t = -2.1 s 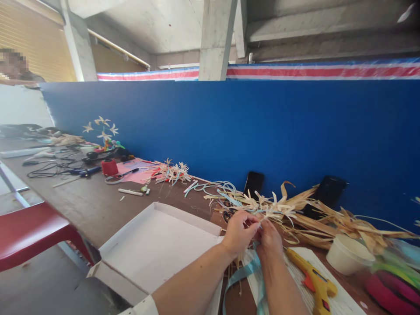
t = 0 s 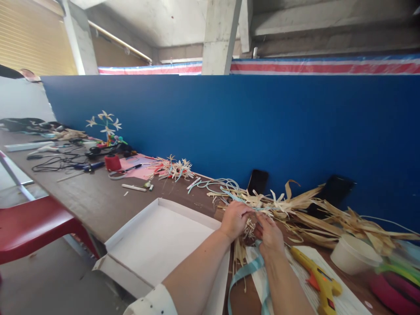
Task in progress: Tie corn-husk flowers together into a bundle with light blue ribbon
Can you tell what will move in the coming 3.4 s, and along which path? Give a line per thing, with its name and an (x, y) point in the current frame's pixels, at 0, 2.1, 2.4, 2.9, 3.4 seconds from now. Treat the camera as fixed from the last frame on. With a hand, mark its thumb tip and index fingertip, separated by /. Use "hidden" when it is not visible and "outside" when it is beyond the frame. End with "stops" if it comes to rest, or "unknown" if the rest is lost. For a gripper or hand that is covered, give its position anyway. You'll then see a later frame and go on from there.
left hand: (252, 212)/(257, 212) (262, 213)/(256, 214) (262, 212)/(258, 214) (265, 208)/(261, 210) (261, 210)/(261, 210)
right hand: (255, 212)/(258, 214) (260, 213)/(262, 209) (259, 212)/(261, 209) (262, 212)/(262, 210) (265, 211)/(261, 210)

